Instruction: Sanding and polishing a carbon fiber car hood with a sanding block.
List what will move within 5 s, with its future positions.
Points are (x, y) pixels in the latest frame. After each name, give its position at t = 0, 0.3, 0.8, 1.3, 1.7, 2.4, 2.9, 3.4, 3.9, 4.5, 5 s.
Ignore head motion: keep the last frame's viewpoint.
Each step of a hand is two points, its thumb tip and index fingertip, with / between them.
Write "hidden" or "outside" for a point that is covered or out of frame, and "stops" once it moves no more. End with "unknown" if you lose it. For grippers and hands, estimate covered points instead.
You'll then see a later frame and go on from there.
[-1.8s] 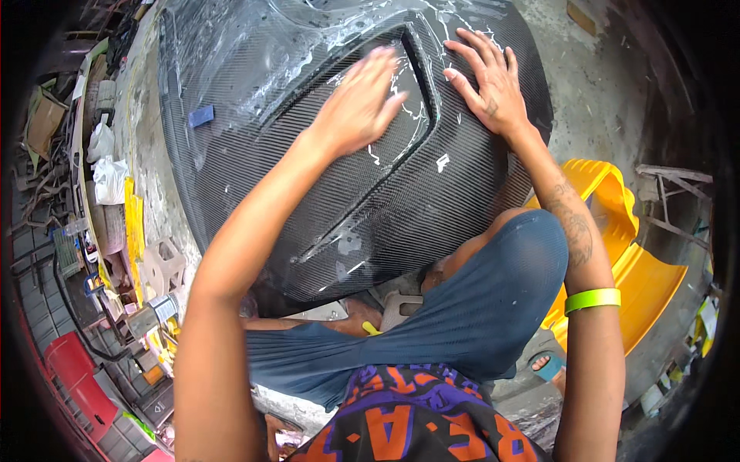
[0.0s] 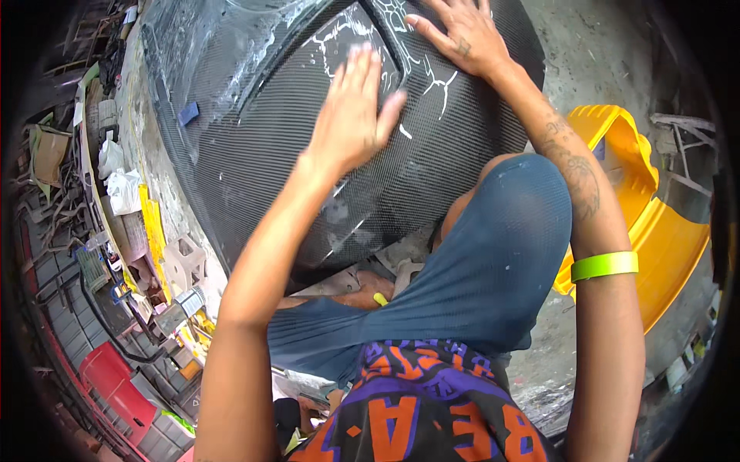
blue sanding block: (188, 113) (188, 113) (188, 113) (188, 113) (188, 113) (188, 113) (188, 113) (188, 113) (188, 113) (194, 112) (171, 125)
gray sandpaper piece: hidden hidden hidden (295, 55) (299, 50) hidden hidden hidden hidden (291, 101) (291, 101)
left hand: (395, 74)/(370, 34) (408, 81)/(367, 39) (394, 57)/(365, 10) (351, 87)/(328, 41) (359, 76)/(336, 30) (376, 73)/(372, 32) (379, 84)/(369, 45) (383, 81)/(374, 42) (333, 71)/(318, 49) (204, 99)/(190, 103) (164, 123)/(170, 126)

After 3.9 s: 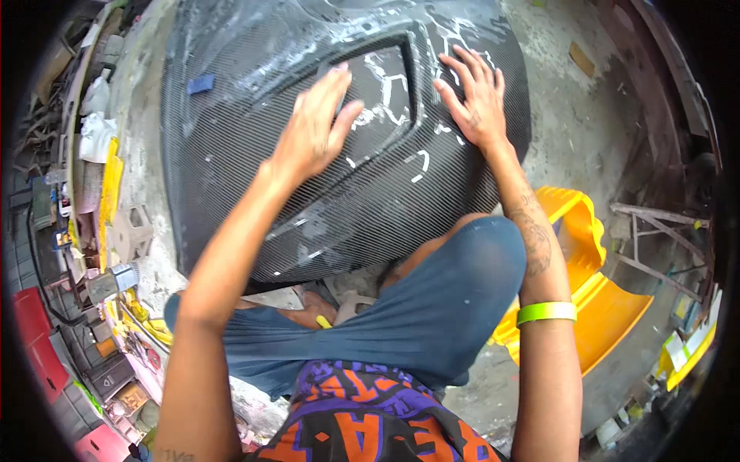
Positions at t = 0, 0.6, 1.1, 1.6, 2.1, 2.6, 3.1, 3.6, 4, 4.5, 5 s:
blue sanding block: (201, 84) (204, 84) (182, 87) (476, 126) (554, 225) (554, 225) (554, 225) (554, 225) (554, 225) (554, 225) hidden
gray sandpaper piece: hidden (309, 111) (309, 111) (309, 111) (316, 104) (380, 107) (446, 129) hidden hidden hidden hidden
left hand: (357, 100)/(350, 74) (219, 76)/(202, 74) (175, 81)/(177, 88) (445, 124)/(451, 127) (321, 103)/(296, 91) (393, 110)/(381, 93) (439, 100)/(437, 93) (374, 91)/(377, 78) (380, 152)/(396, 132) (400, 147)/(405, 108) (417, 103)/(406, 61)
right hand: (436, 86)/(446, 57) (443, 88)/(451, 61) (442, 84)/(450, 59) (474, 126)/(467, 112) (518, 252)/(517, 257) (538, 243)/(532, 238) (468, 125)/(478, 137) (449, 95)/(457, 73) (463, 87)/(479, 59) stops

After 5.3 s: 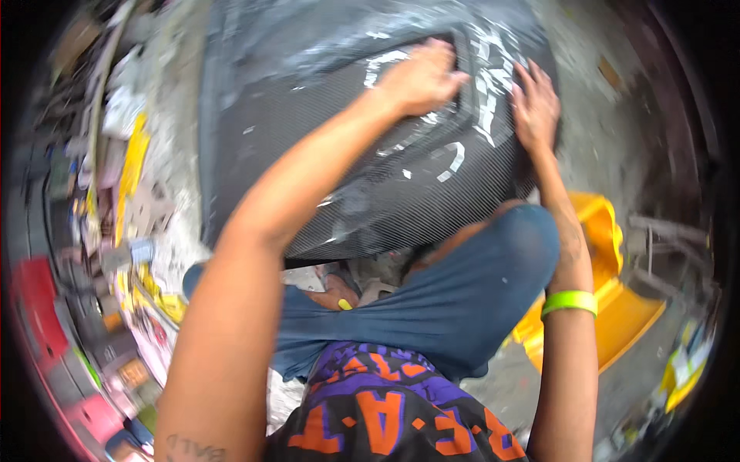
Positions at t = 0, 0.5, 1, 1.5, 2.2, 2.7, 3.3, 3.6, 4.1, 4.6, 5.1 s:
gray sandpaper piece: hidden (135, 214) hidden hidden (193, 221) (192, 231) (191, 242) hidden hidden hidden hidden
left hand: (461, 85)/(447, 55) (137, 214)/(137, 202) (225, 233)/(216, 224) (223, 228)/(213, 220) (197, 222)/(199, 216) (219, 223)/(212, 215) (182, 248)/(187, 241) (205, 239)/(206, 234) (218, 226)/(213, 215) (218, 228)/(212, 215) (198, 223)/(200, 213)
right hand: (512, 84)/(519, 62) (532, 69)/(535, 56) (384, 69)/(390, 40) (376, 78)/(381, 42) stops

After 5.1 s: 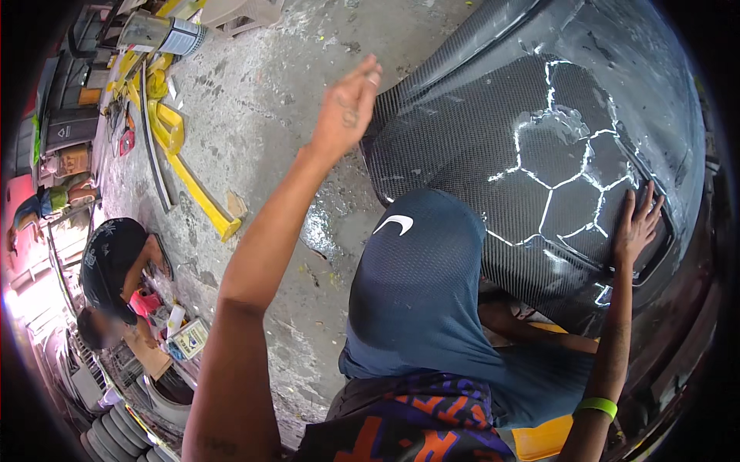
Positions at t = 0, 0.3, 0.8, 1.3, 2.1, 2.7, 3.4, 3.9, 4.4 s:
gray sandpaper piece: hidden hidden (364, 101) (366, 101) (373, 91) (321, 115) (366, 93) (361, 98) hidden
left hand: (375, 86)/(381, 75) (335, 105)/(337, 89) (379, 115)/(384, 90) (383, 109)/(384, 85) (388, 112)/(388, 88) (302, 113)/(313, 101) (389, 120)/(395, 98) (392, 120)/(393, 98) (388, 105)/(386, 88)

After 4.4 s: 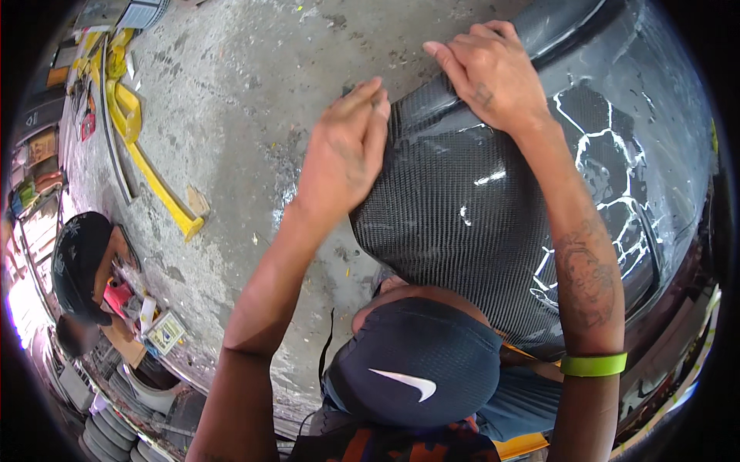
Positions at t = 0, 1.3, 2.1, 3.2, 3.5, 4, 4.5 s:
gray sandpaper piece: hidden (276, 133) (613, 288) (535, 365) (595, 346) (609, 312) (609, 306)
left hand: (380, 123)/(379, 96) (244, 138)/(268, 117) (357, 145)/(371, 110) (603, 338)/(599, 328) (611, 343)/(609, 340) (597, 317)/(611, 313) (597, 316)/(612, 312)
right hand: (431, 54)/(456, 67) (410, 89)/(452, 79) (608, 288)/(612, 282) (540, 371)/(542, 364) (602, 350)/(604, 338) (621, 301)/(637, 296) (622, 303)/(636, 297)

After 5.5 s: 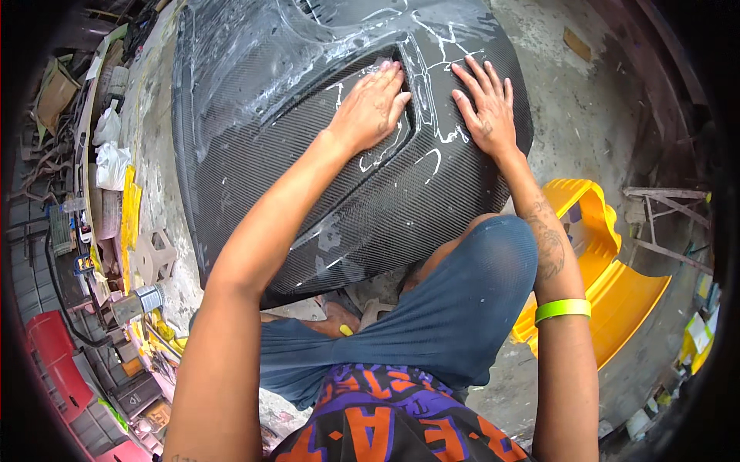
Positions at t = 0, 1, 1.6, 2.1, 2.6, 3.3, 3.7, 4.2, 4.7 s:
left hand: (404, 109)/(401, 78) (396, 124)/(382, 92) (401, 114)/(384, 83) (412, 116)/(393, 82) (414, 135)/(395, 96) (418, 124)/(397, 87) (414, 114)/(392, 79) (414, 127)/(398, 91) (426, 133)/(399, 94)

